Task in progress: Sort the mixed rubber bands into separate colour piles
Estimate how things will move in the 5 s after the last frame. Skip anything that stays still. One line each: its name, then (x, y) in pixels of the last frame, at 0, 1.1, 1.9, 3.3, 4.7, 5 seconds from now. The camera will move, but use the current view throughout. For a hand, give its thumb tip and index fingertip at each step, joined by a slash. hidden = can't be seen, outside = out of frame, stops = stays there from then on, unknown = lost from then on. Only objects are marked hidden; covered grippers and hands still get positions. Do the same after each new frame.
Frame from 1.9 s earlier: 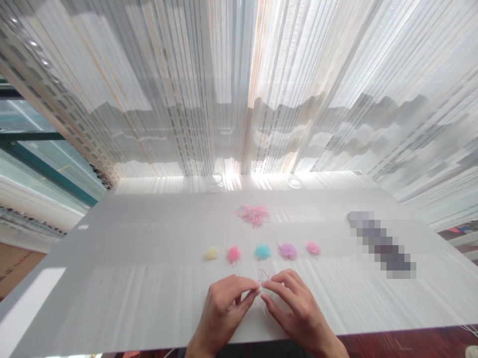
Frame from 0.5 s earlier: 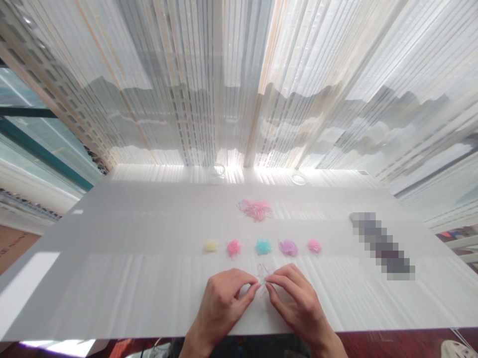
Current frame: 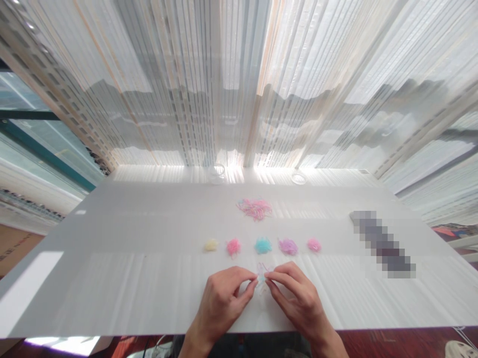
turquoise rubber band: (261, 279) (259, 246) hidden hidden hidden hidden
left hand: (253, 281)/(257, 282) (253, 247)/(257, 246) (249, 275)/(255, 271) (251, 281)/(254, 284) stops

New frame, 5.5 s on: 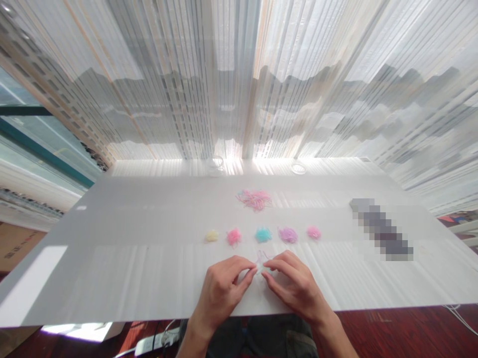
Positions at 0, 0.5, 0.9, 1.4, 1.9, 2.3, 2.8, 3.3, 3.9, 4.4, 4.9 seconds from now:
yellow rubber band: hidden hidden hidden hidden (259, 269) (257, 265) (207, 235) (207, 234) hidden hidden hidden
left hand: (253, 270)/(257, 270) (253, 270)/(256, 270) (252, 269)/(256, 270) (256, 274)/(260, 274) (254, 271)/(257, 275) (251, 268)/(255, 270) (203, 236)/(204, 237) (204, 238)/(205, 232) (211, 241)/(214, 230) (259, 268)/(263, 259) (258, 267)/(262, 261)
right hand: (268, 270)/(263, 268) (268, 269)/(264, 270) (268, 268)/(264, 269) (266, 270)/(262, 271) (267, 270)/(264, 273) (269, 268)/(263, 269) (271, 266)/(265, 268) (271, 266)/(265, 269) (275, 260)/(269, 260) (275, 261)/(267, 257) (270, 263)/(266, 263)

